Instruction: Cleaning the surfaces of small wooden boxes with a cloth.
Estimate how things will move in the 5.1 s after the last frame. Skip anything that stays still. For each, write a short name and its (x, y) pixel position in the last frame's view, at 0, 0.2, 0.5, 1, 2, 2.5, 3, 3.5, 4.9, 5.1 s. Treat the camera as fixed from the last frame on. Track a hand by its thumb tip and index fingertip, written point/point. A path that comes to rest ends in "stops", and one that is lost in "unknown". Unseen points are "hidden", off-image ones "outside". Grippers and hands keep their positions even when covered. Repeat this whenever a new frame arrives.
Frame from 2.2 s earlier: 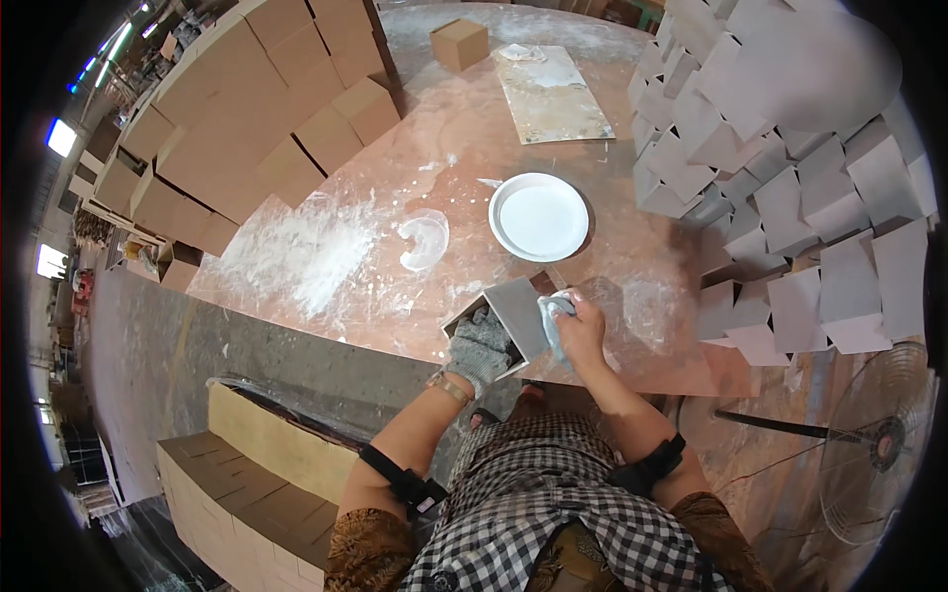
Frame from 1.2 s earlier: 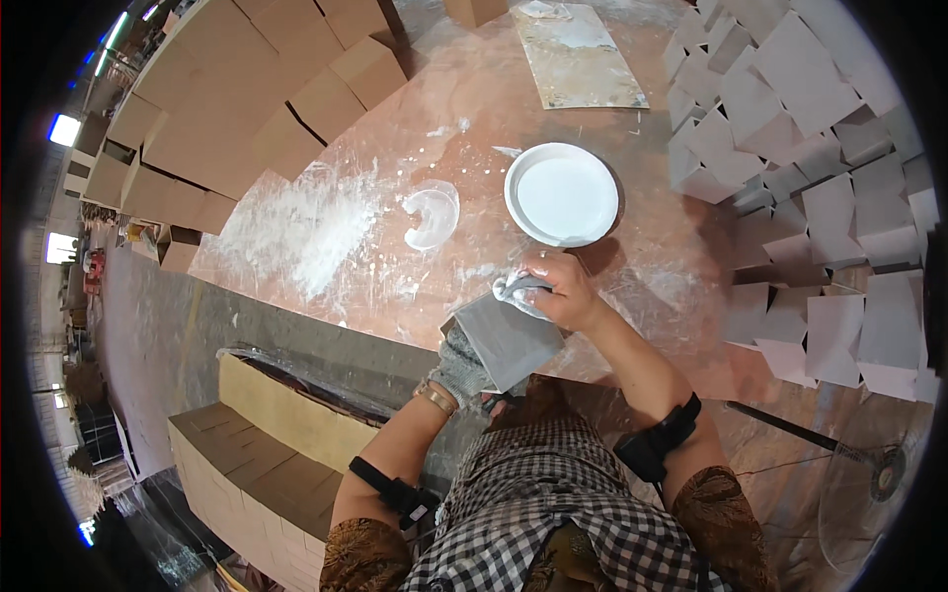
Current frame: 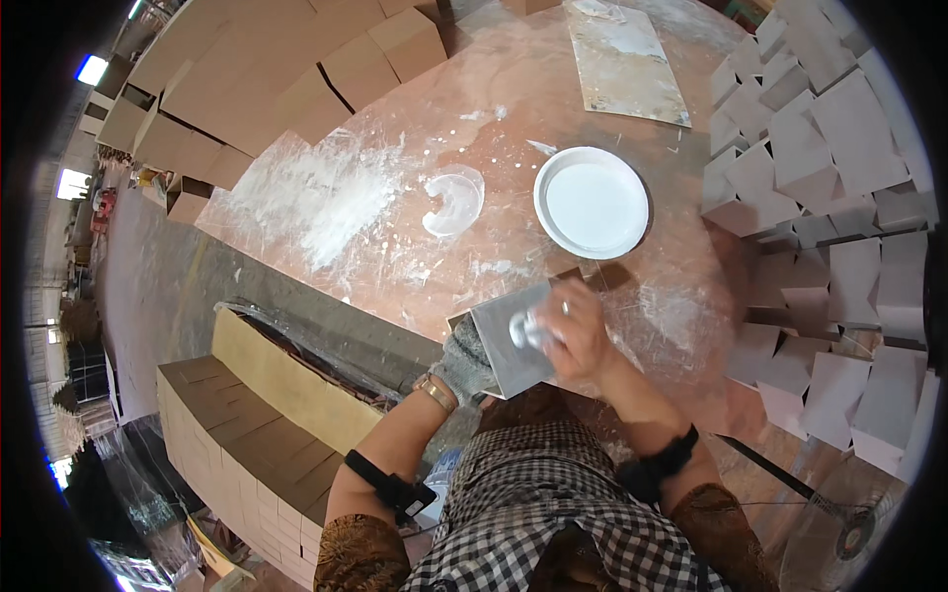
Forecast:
white-coated wooden box: (507, 340) (504, 342) (513, 339) (515, 334) (524, 331) (525, 326) (510, 312) (504, 319) stops
blue-grey cloth: (529, 329) (521, 319) (569, 382) (520, 389) (499, 404) (616, 394) (623, 360) (613, 351) (524, 322) (531, 333)
left hand: (520, 357)/(526, 319) (522, 362)/(526, 324) (520, 361)/(520, 319) (512, 341)/(523, 322) (524, 339)/(535, 319) (529, 347)/(535, 308) (506, 344)/(513, 307) (500, 345)/(509, 318) (513, 351)/(523, 315) (514, 350)/(520, 311)
right hand: (545, 335)/(540, 331) (547, 324)/(541, 321) (570, 385)/(569, 379) (528, 392)/(522, 388) (515, 407)/(508, 403) (634, 392)/(628, 374) (658, 360)/(646, 333) (661, 330)/(597, 308) (542, 350)/(525, 345) (539, 360)/(530, 346)

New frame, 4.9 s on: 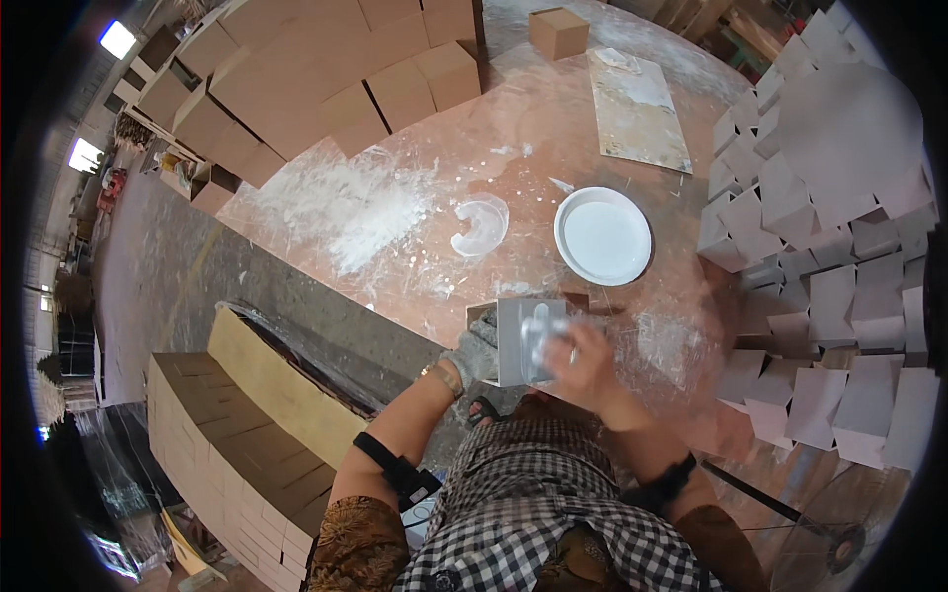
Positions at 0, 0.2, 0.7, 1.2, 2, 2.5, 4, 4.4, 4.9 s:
blue-grey cloth: (542, 334) (548, 344) (544, 381) (536, 385) (524, 383) (544, 383) (525, 378) (523, 376) (512, 393)
left hand: (526, 364)/(537, 332) (526, 363)/(534, 330) (527, 352)/(535, 325) (528, 353)/(532, 334) (525, 343)/(538, 333) (525, 363)/(530, 328) (525, 355)/(535, 330) (521, 344)/(533, 331) (525, 360)/(530, 333)
right hand: (556, 361)/(542, 355) (553, 369)/(547, 355) (538, 392)/(532, 383) (530, 404)/(522, 398) (522, 395)/(515, 388) (537, 401)/(532, 398) (527, 390)/(518, 386) (514, 394)/(510, 389) (505, 420)/(507, 416)

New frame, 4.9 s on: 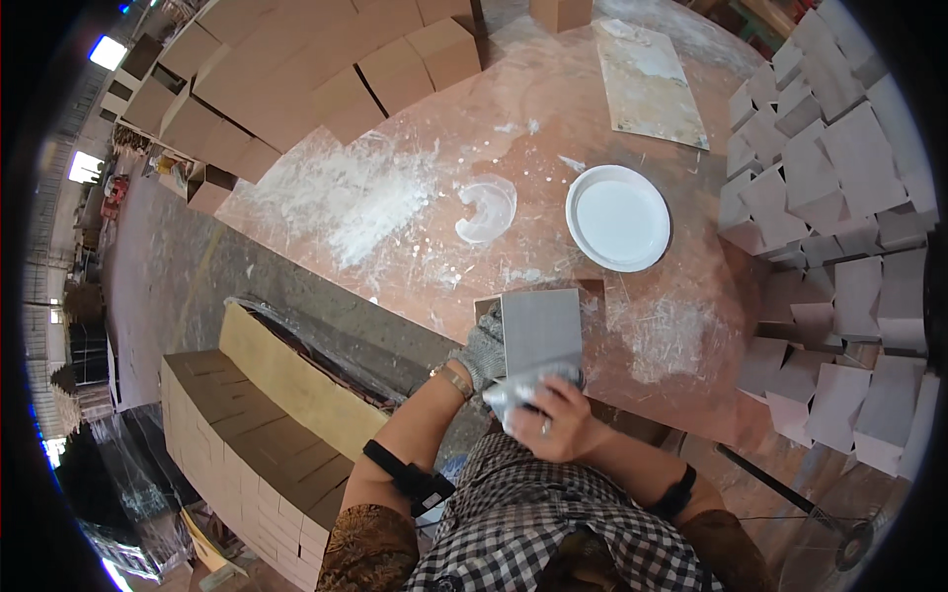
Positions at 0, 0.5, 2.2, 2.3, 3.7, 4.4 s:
white-coated wooden box: (536, 332) (538, 329) (506, 304) (507, 301) (473, 316) (522, 303)
blue-grey cloth: (524, 391) (589, 296) (580, 313) (569, 320) (629, 378) (641, 354)
left hand: (539, 351)/(543, 323) (537, 351)/(543, 312) (508, 322)/(509, 288) (511, 319)/(511, 286) (463, 279)/(494, 283) (504, 287)/(502, 257)
right hand: (518, 419)/(519, 416) (610, 321)/(596, 312) (588, 346)/(580, 321) (576, 343)/(564, 319) (648, 375)/(643, 337) (645, 357)/(654, 328)

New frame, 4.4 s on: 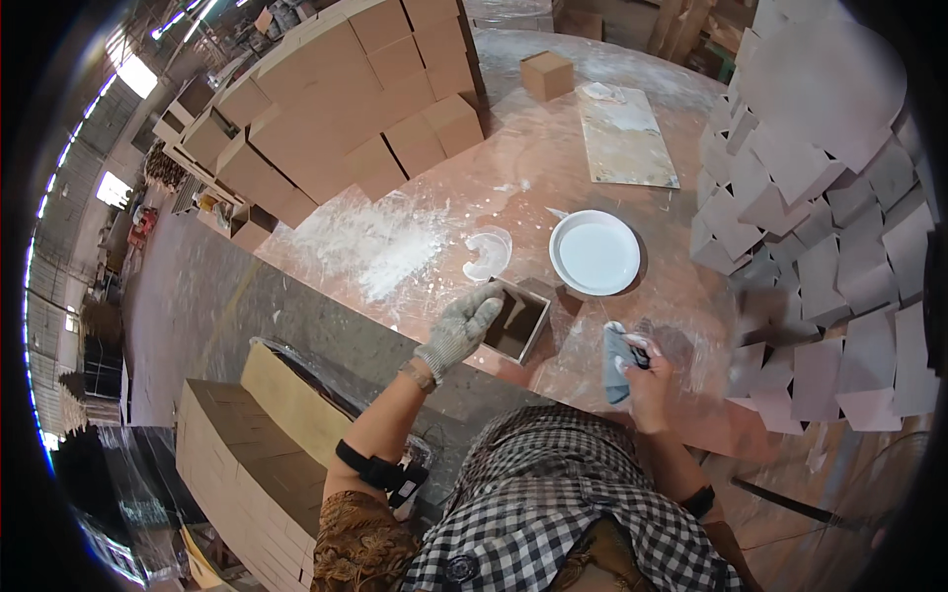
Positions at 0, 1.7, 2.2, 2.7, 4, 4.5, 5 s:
white-coated wooden box: (512, 321) (502, 313) (475, 289) (480, 294) (502, 222) hidden hidden
blue-grey cloth: (618, 361) (570, 414) (563, 394) (527, 316) (575, 423) (654, 461) (682, 485)
left hand: (496, 306)/(496, 286) (474, 320)/(469, 316) (441, 283)/(444, 290) (447, 323)/(450, 295) (476, 277)/(476, 261) unknown
right hand: (621, 363)/(627, 337) (577, 410)/(593, 390) (571, 391)/(583, 371) (530, 318)/(532, 295) (591, 420)/(606, 406) (664, 462)/(681, 448) (693, 489)/(703, 477)

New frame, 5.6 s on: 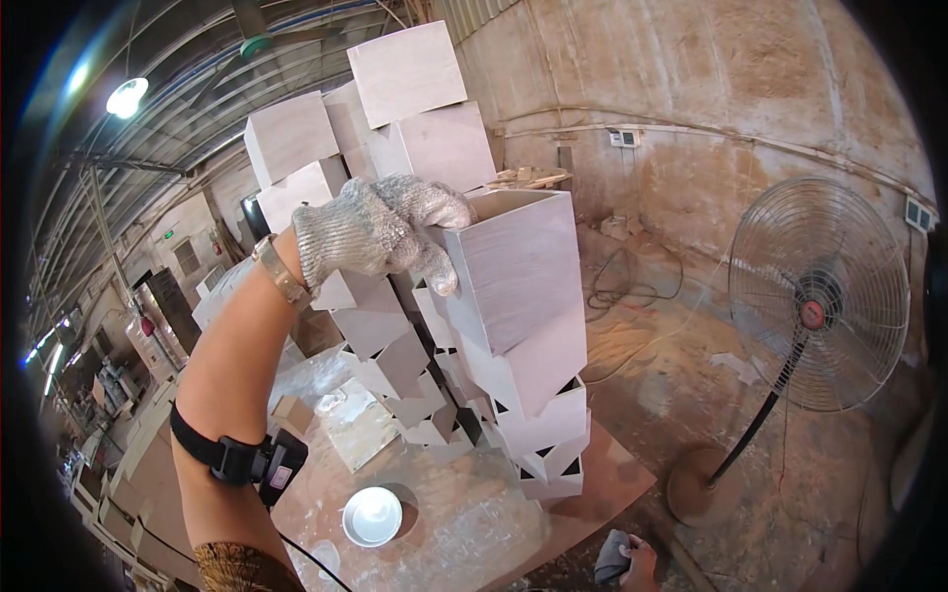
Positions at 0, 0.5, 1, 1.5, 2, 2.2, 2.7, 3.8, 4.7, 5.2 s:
white-coated wooden box: (507, 266) (523, 263) (513, 263) (192, 414) stops
blue-grey cloth: (612, 556) (614, 560) (619, 562) (611, 565) (599, 567) (562, 579) outside (392, 573) (304, 556) (275, 541)
brown wooden box: hidden hidden hidden hidden hidden hidden hidden (225, 533) (230, 539) (242, 541)
left hand: (448, 280)/(459, 231) (443, 259)/(480, 218) (437, 249)/(463, 225) (417, 268)/(448, 225) (384, 543)/(392, 526) (360, 585)/(366, 572) (255, 574)/(253, 571) (248, 559)/(252, 559) (274, 564)/(277, 550) (288, 559)/(293, 545)
right hand: (622, 547)/(625, 532) (625, 551)/(626, 537) (627, 556)/(627, 543) (618, 556)/(617, 547) (607, 567)/(607, 552) (568, 575)/(567, 561) (451, 587)/(451, 573) (391, 565)/(392, 552) (302, 545)/(306, 536) (275, 544)/(277, 533)

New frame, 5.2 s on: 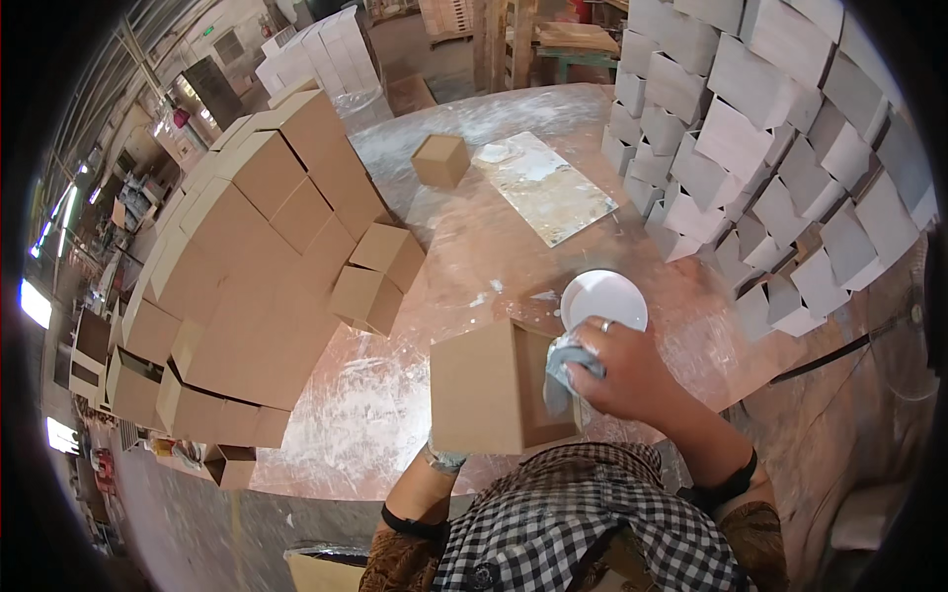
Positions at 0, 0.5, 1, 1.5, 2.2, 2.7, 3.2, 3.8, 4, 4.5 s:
blue-grey cloth: (567, 370) (596, 387) (553, 386) (520, 439) (512, 438) (551, 467) (537, 471) (541, 379) (510, 394) (504, 367)
brown wooden box: (501, 388) (513, 398) (503, 402) (506, 399) (501, 398) (499, 396) (494, 404) (490, 402) (491, 403) (515, 416)
left hand: (493, 390)/(493, 363) (512, 405)/(509, 374) (511, 406)/(509, 374) (509, 405)/(505, 372) (518, 411)/(513, 376) (502, 397)/(499, 360) (516, 405)/(514, 362) (499, 402)/(502, 373) (505, 401)/(516, 375) (532, 398)/(525, 361)
right hand: (573, 376)/(569, 353) (591, 362)/(596, 350) (551, 381)/(546, 353) (550, 475)/(542, 456) (534, 457)/(521, 435) (568, 482)/(552, 462) (544, 480)/(534, 457) (528, 368)/(525, 347) (512, 416)/(501, 394) (516, 390)/(513, 377)

